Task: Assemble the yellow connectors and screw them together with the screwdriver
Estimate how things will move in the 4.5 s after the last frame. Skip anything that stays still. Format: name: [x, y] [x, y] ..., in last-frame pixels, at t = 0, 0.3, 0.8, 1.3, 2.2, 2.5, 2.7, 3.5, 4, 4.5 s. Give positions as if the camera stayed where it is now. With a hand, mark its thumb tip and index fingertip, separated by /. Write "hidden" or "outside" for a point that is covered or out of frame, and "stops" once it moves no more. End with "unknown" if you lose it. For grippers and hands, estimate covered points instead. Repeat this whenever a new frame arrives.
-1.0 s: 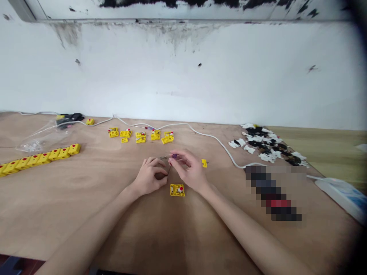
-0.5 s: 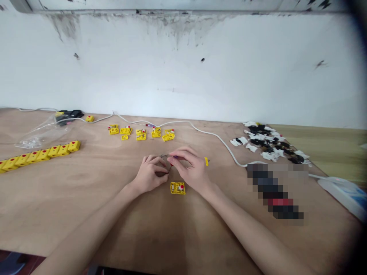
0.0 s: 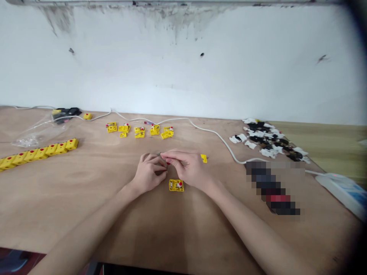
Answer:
screwdriver with purple and red handle: [168, 161] [167, 160] [170, 158] [171, 161] [177, 145] [177, 147] [176, 149] [200, 146] [188, 144] [184, 148]
left hand: [165, 172]/[168, 173] [168, 172]/[170, 172] [165, 170]/[167, 176] [166, 170]/[169, 173] [159, 155]/[160, 159] [158, 154]/[159, 161] [158, 156]/[159, 164] [163, 157]/[168, 159] [159, 163]/[165, 163] [156, 162]/[162, 162]
right hand: [169, 158]/[159, 157] [165, 159]/[159, 155] [169, 156]/[164, 155] [174, 156]/[166, 158] [189, 137]/[188, 136] [185, 141]/[185, 139] [183, 144]/[182, 142] [191, 145]/[183, 142] [201, 135]/[203, 132] [194, 139]/[197, 136]

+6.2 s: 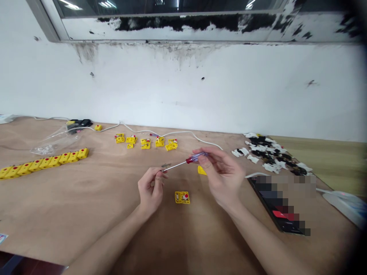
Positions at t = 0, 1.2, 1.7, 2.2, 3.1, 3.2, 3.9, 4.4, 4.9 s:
screwdriver with purple and red handle: [186, 161] [206, 160] hidden hidden hidden hidden hidden [204, 198] [204, 198]
left hand: [161, 172]/[166, 172] [167, 171]/[172, 173] [184, 184]/[192, 194] [189, 200]/[190, 201] [188, 192]/[189, 193] [188, 192]/[189, 193] [177, 192]/[183, 194] [177, 198]/[176, 202] [179, 197]/[178, 199]
right hand: [200, 157]/[201, 150] [211, 155]/[203, 146] [186, 185]/[183, 184] [190, 193]/[185, 195] [192, 191]/[183, 188] [192, 190]/[183, 188] [188, 199]/[184, 186] [186, 202]/[183, 193] [186, 202]/[183, 193]

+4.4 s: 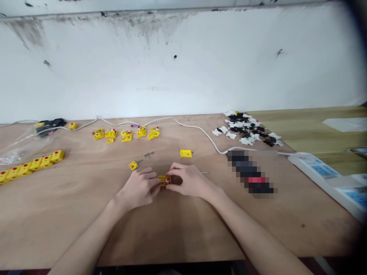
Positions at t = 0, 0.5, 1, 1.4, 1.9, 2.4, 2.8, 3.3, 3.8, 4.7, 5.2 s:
screwdriver with purple and red handle: [185, 179] [185, 179] [185, 179] [184, 179] [184, 179] [184, 179] [184, 178] [181, 176] [181, 176] [182, 163] [167, 165]
left hand: [159, 183]/[159, 187] [161, 182]/[161, 184] [160, 182]/[161, 183] [161, 182]/[161, 183] [161, 181]/[162, 182] [161, 182]/[161, 183] [160, 183]/[161, 182] [160, 182]/[161, 183] [161, 182]/[161, 183] [157, 181]/[159, 181] [158, 181]/[164, 182]
right hand: [168, 185]/[166, 178] [169, 186]/[166, 178] [168, 186]/[166, 177] [168, 185]/[166, 176] [168, 186]/[166, 177] [166, 186]/[166, 178] [166, 186]/[166, 177] [169, 180]/[166, 179] [168, 180]/[165, 179] [184, 158]/[183, 155] [167, 158]/[165, 156]

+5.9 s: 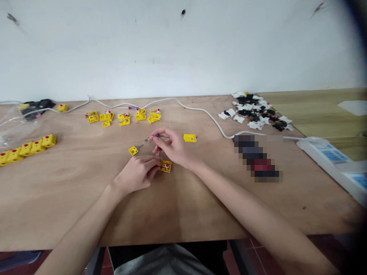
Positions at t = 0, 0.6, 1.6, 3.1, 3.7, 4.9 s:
screwdriver with purple and red handle: [158, 150] [159, 149] [179, 168] [177, 159] [185, 157] [157, 154]
left hand: [157, 168]/[162, 169] [159, 169]/[164, 168] [162, 168]/[164, 168] [154, 161]/[155, 161] [166, 174]/[165, 163] [167, 175]/[164, 164]
right hand: [153, 138]/[153, 137] [151, 132]/[150, 134] [169, 173]/[165, 164] [177, 161]/[168, 152] [190, 153]/[195, 147] [154, 153]/[151, 147]

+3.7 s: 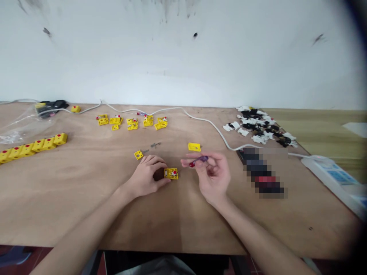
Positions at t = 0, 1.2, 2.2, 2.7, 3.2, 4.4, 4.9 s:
screwdriver with purple and red handle: [192, 164] [164, 159] [163, 158] [184, 160] [184, 172] [180, 183] [181, 180]
left hand: [170, 180]/[170, 169] [171, 181]/[169, 170] [170, 180]/[171, 169] [159, 177]/[162, 162] [160, 167]/[160, 167] [170, 175]/[171, 176] [172, 174]/[173, 176]
right hand: [197, 161]/[202, 155] [161, 158]/[159, 152] [151, 149]/[146, 149] [176, 167]/[173, 162] [176, 173]/[174, 172] [177, 179]/[172, 179] [180, 177]/[173, 178]

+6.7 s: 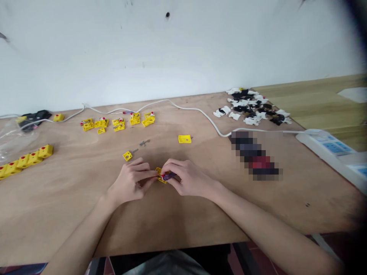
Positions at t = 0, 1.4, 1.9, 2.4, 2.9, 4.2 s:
screwdriver with purple and red handle: [170, 176] [170, 171] [168, 173] [168, 174] [168, 178] [177, 169]

